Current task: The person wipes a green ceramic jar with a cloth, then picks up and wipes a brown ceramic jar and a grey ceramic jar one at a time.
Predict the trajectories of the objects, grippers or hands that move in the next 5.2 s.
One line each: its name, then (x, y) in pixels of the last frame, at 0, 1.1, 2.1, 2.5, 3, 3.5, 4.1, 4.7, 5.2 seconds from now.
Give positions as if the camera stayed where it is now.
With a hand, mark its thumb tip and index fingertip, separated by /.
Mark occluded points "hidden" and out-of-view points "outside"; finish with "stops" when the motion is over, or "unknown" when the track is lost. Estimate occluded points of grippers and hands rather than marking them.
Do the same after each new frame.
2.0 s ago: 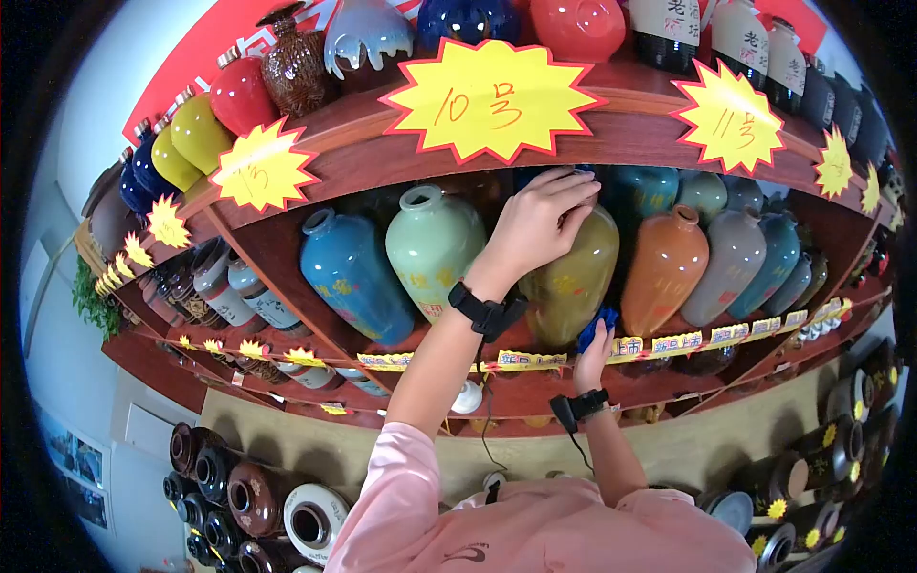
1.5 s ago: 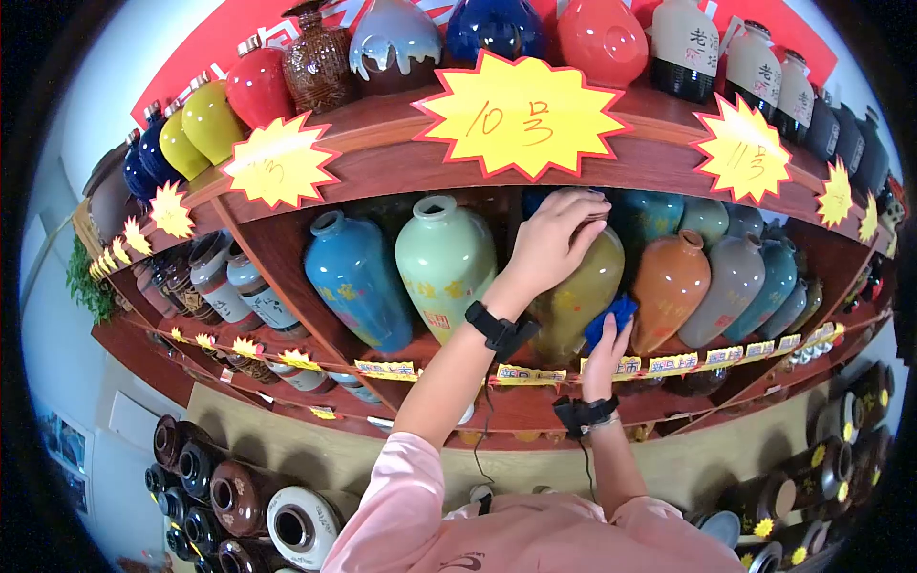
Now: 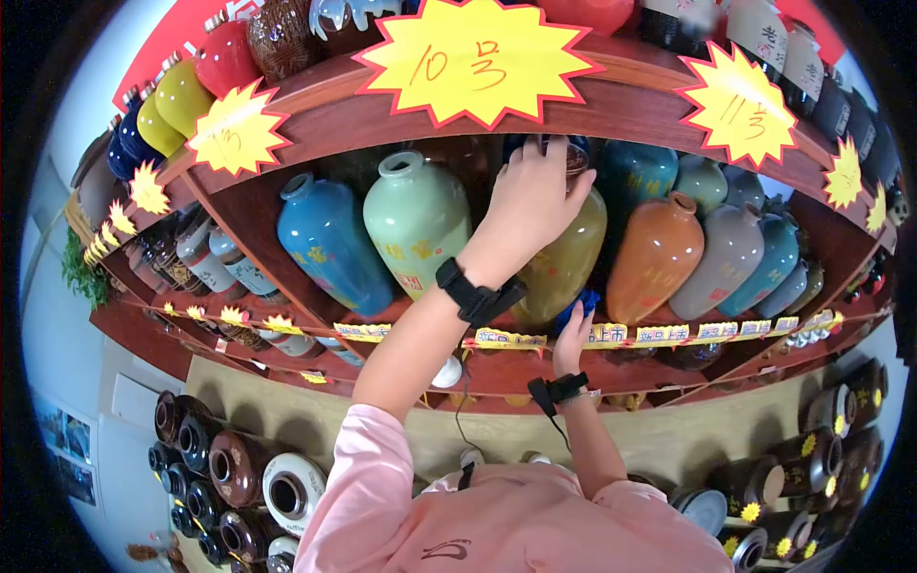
olive green ceramic jar with brown lid: (562, 255) (555, 260) (550, 252) (550, 255) (545, 262) (542, 261) (556, 253) stops
blue cloth: (579, 309) (589, 295) (596, 287) (582, 306) (604, 237) (601, 217) (579, 309) stops
right hand: (580, 301)/(584, 291) (598, 282)/(598, 273) (600, 277)/(598, 265) (589, 295)/(581, 286) (594, 234)/(621, 206) (578, 221)/(610, 178) (586, 298)/(581, 289) stops

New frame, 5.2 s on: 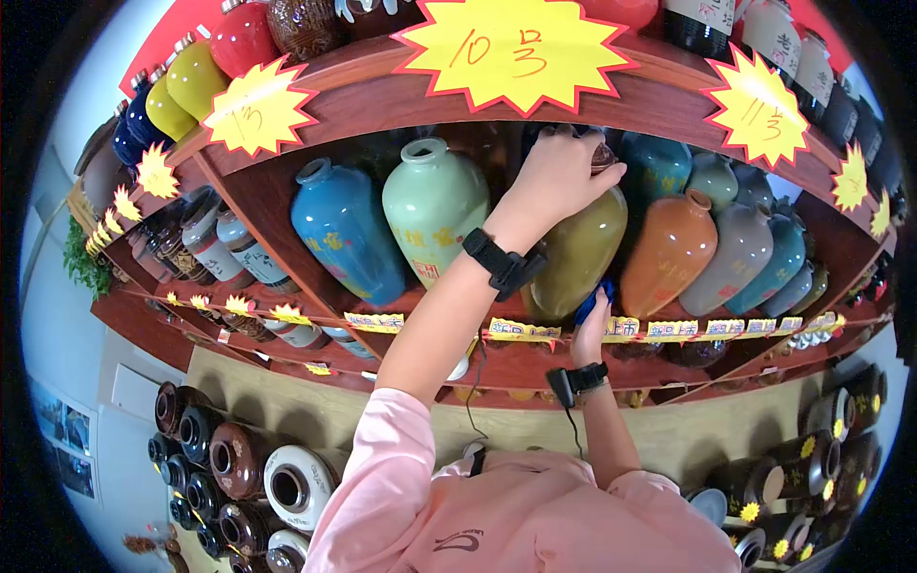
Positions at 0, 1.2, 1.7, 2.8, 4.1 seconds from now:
olive green ceramic jar with brown lid: (575, 245) (584, 235) (585, 242) (579, 231) (590, 233)
blue cloth: (593, 301) (595, 297) (593, 300) (611, 274) (589, 303)
right hand: (602, 287)/(596, 279) (602, 282)/(592, 271) (600, 287)/(591, 279) (614, 263)/(618, 249) (595, 294)/(589, 284)

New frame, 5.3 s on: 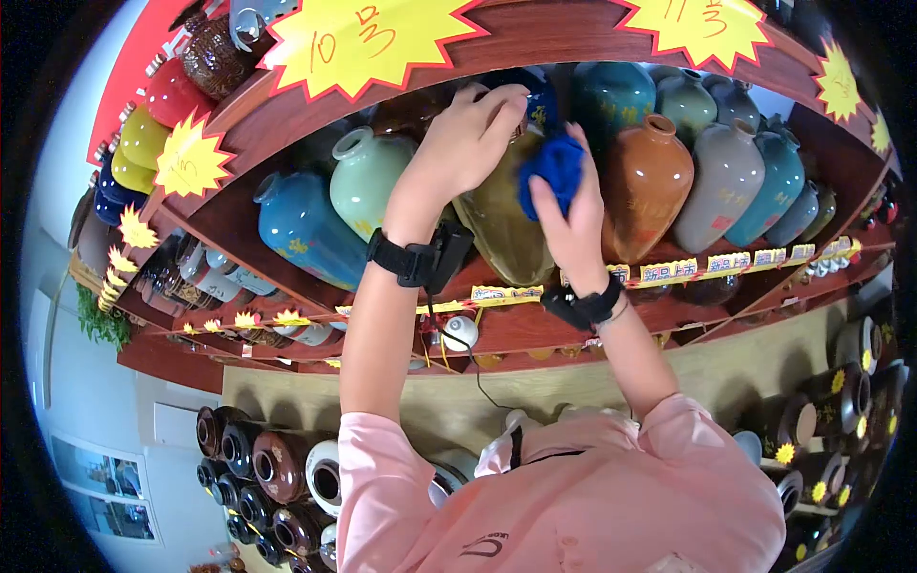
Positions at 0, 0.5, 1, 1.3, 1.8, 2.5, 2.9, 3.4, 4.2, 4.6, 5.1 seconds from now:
olive green ceramic jar with brown lid: (507, 205) (512, 191) (516, 198) (520, 207) (516, 202) (506, 199) (511, 206) (495, 191) (500, 181) (540, 163) (532, 192)
blue cloth: (550, 173) (557, 221) (568, 258) (568, 256) (569, 255) (534, 171) (524, 163) (522, 169) (528, 169) (571, 205) (573, 253)
left hand: (512, 106)/(517, 89) (524, 112)/(519, 91) (535, 117)/(502, 91) (540, 120)/(499, 94) (530, 117)/(515, 88) (528, 101)/(526, 85) (497, 146)/(492, 109) (675, 450)/(694, 426) (605, 368)/(661, 359) (539, 206)/(533, 144) (541, 113)/(517, 80)
right hand: (531, 179)/(572, 131) (533, 228)/(580, 184) (566, 250)/(562, 239) (564, 251)/(565, 238) (572, 244)/(572, 233) (516, 185)/(559, 124) (509, 184)/(548, 119) (510, 185)/(545, 121) (512, 190)/(551, 124) (531, 219)/(590, 170) (571, 245)/(578, 230)

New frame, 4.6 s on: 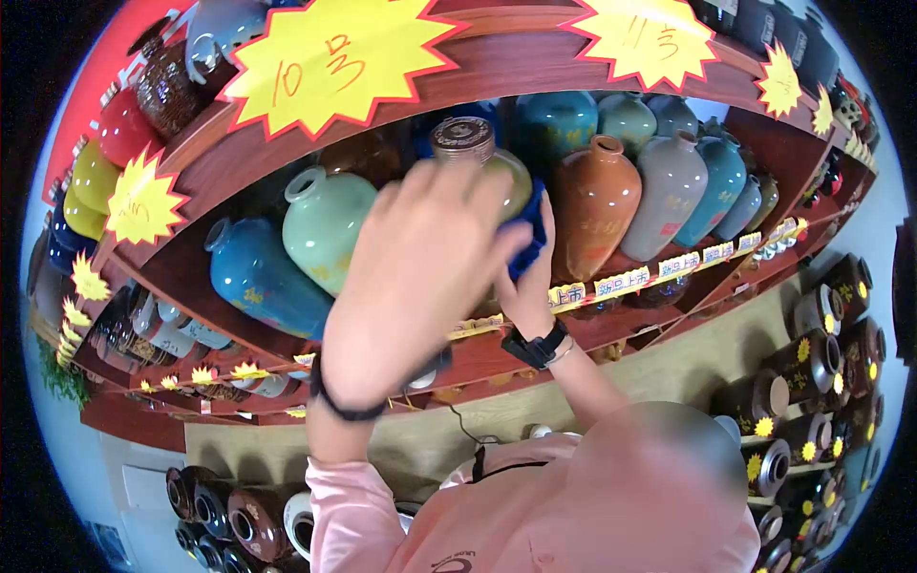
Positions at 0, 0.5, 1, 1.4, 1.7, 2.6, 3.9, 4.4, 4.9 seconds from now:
olive green ceramic jar with brown lid: (494, 193) (490, 223) (474, 233) (485, 215) (488, 219) (474, 216) (480, 222) (477, 225) (471, 233)
blue cloth: (527, 232) (528, 278) (510, 199) (529, 277) (529, 284) (509, 226) (520, 295) (525, 254) (510, 200)
left hand: (509, 238)/(500, 177) (496, 144)/(471, 112) (487, 140)/(469, 115) (490, 148)/(465, 113) (494, 142)/(452, 121) (488, 144)/(455, 124) (477, 158)/(455, 120) (471, 149)/(451, 121) (477, 151)/(449, 123)
right hand: (489, 250)/(543, 196) (526, 270)/(530, 254) (490, 211)/(521, 157) (530, 265)/(532, 253) (531, 268)/(525, 258) (490, 246)/(527, 195) (524, 283)/(528, 274) (516, 250)/(538, 217) (497, 207)/(517, 156)

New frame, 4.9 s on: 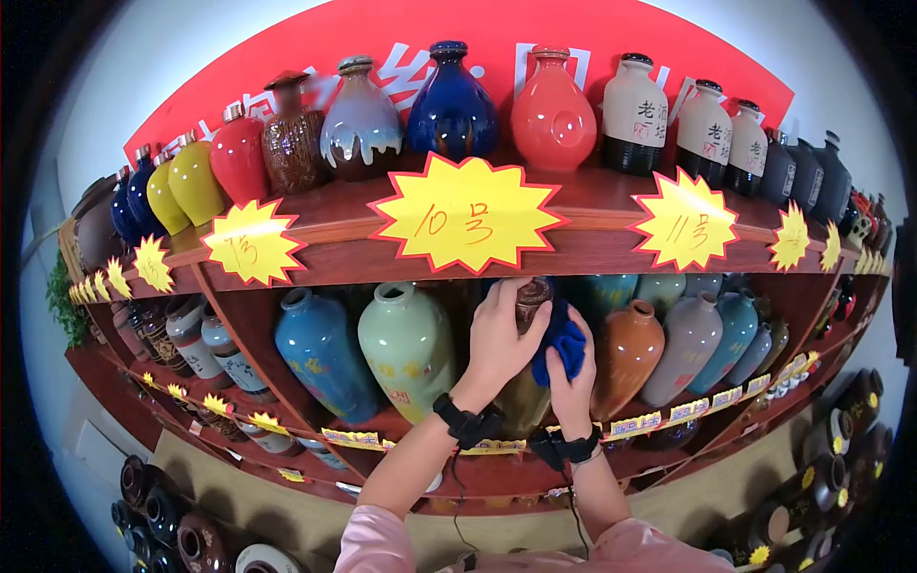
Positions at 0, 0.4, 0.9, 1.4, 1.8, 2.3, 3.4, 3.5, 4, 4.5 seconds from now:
blue cloth: (560, 348) (555, 410) (562, 385) (551, 347) (552, 414) (550, 417) (555, 414) (553, 411) (538, 339) (567, 366)
left hand: (545, 306)/(528, 279) (547, 308)/(527, 278) (547, 307)/(526, 280) (543, 303)/(524, 280) (550, 305)/(525, 280) (553, 311)/(507, 288) (549, 316)/(512, 273) (546, 315)/(511, 271) (527, 299)/(510, 272) (544, 312)/(511, 271)
right hand: (549, 352)/(572, 313) (562, 397)/(558, 387) (559, 383)/(578, 358) (541, 352)/(566, 308) (559, 402)/(557, 391) (558, 403)/(551, 394) (559, 401)/(552, 392) (556, 401)/(551, 392) (528, 348)/(560, 296) (567, 359)/(577, 336)

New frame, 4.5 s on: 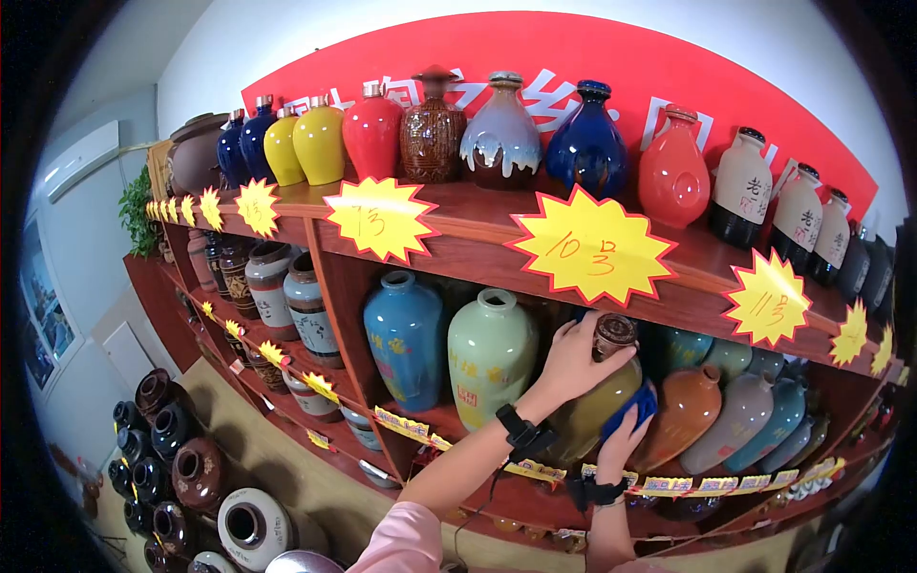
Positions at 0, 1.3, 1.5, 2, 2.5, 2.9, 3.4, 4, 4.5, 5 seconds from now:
blue cloth: (630, 410) (593, 453) (593, 453) (622, 381) (631, 396) (591, 453) (592, 453) (622, 420) (628, 380) (597, 447)
right hand: (633, 402)/(646, 384) (605, 442)/(599, 432) (604, 443)/(601, 433) (618, 379)/(653, 347) (629, 395)/(651, 369) (601, 443)/(597, 433) (602, 443)/(597, 433) (626, 413)/(633, 398) (619, 378)/(648, 347) (603, 440)/(597, 429)

